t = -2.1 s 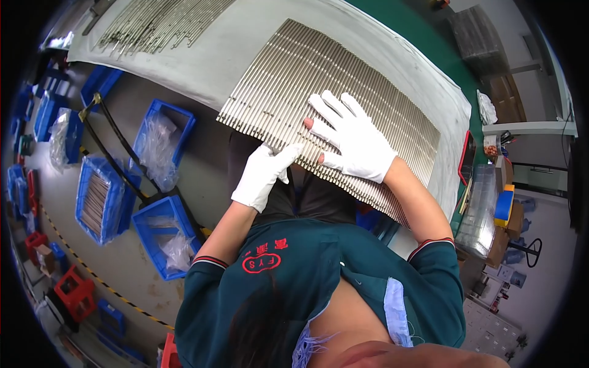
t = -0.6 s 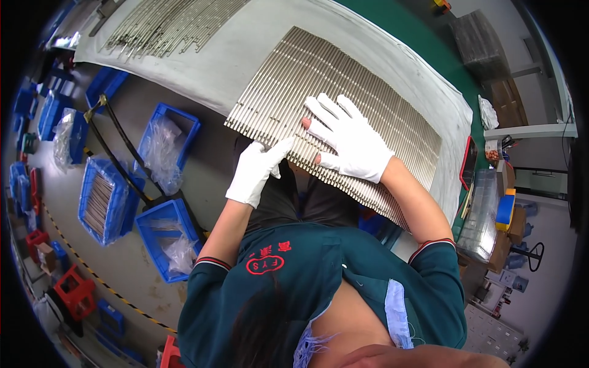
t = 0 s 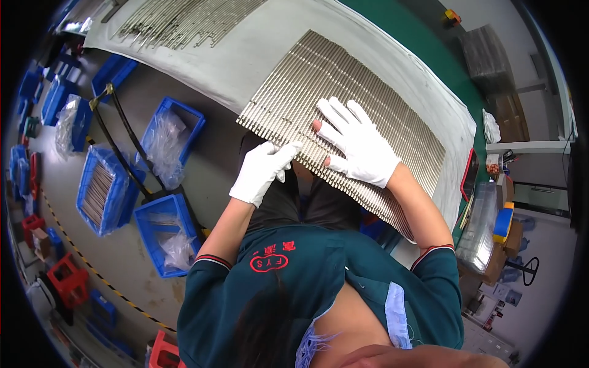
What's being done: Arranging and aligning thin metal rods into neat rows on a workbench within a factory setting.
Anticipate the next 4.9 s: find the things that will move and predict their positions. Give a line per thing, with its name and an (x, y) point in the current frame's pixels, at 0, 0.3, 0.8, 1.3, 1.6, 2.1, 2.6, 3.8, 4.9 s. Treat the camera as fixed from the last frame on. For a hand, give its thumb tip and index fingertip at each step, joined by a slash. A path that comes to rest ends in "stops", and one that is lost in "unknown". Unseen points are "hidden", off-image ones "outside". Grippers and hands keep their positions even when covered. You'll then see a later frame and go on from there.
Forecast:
left hand: (297, 145)/(290, 157) (296, 138)/(292, 149) (295, 136)/(291, 145) (289, 139)/(282, 150) (289, 137)/(285, 145) (284, 134)/(285, 136) (277, 131)/(277, 135) (271, 123)/(273, 128) (266, 125)/(268, 124)

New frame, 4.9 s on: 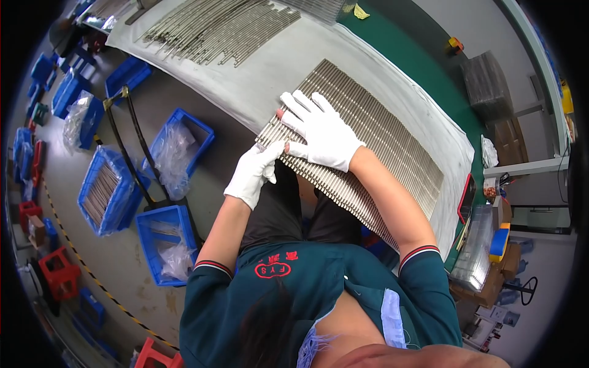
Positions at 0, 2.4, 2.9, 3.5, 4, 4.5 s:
left hand: (279, 146)/(281, 145) (264, 136)/(259, 150) (261, 136)/(258, 152) (263, 133)/(261, 144) (259, 129)/(255, 145) (259, 131)/(254, 149)

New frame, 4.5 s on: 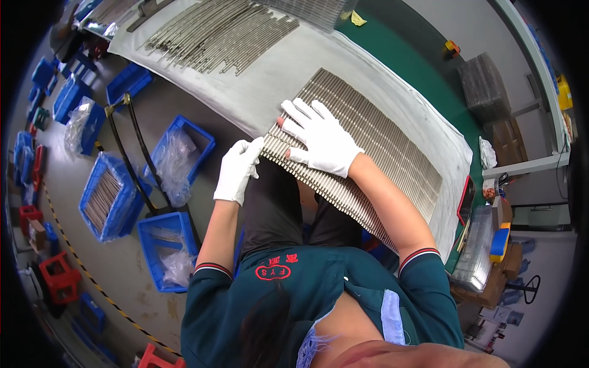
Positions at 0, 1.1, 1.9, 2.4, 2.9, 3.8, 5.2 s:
wide row of metal rods: (352, 151) (358, 162) (368, 170) (356, 169) (349, 153) (351, 163) (315, 143)
left hand: (261, 138)/(256, 156) (279, 162)/(289, 182) (237, 119)/(238, 107) (255, 94)/(267, 86) (274, 102)/(281, 93) (273, 97)/(281, 88) (259, 83)/(259, 71)
right hand: (286, 153)/(281, 116) (447, 227)/(452, 201) (409, 229)/(419, 206) (389, 211)/(394, 183) (295, 141)/(297, 104) (328, 187)/(328, 150) (397, 198)/(403, 172)

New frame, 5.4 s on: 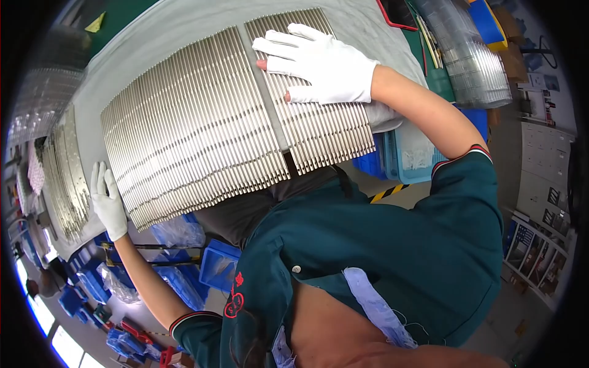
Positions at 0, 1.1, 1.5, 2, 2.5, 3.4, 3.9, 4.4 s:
wide row of metal rods: (191, 124) (188, 127) (187, 127) (194, 123) (194, 123) (189, 130) (160, 141) (159, 141)
narrow row of metal rods: (315, 92) (312, 92) (313, 91) (311, 93) (342, 79) (326, 76) stops
right hand: (286, 90)/(261, 59) (276, 99)/(252, 66) (279, 96)/(252, 64) (267, 91)/(249, 48) (330, 67)/(309, 31) (209, 129)/(172, 105) (223, 126)/(191, 101) (216, 131)/(185, 104)

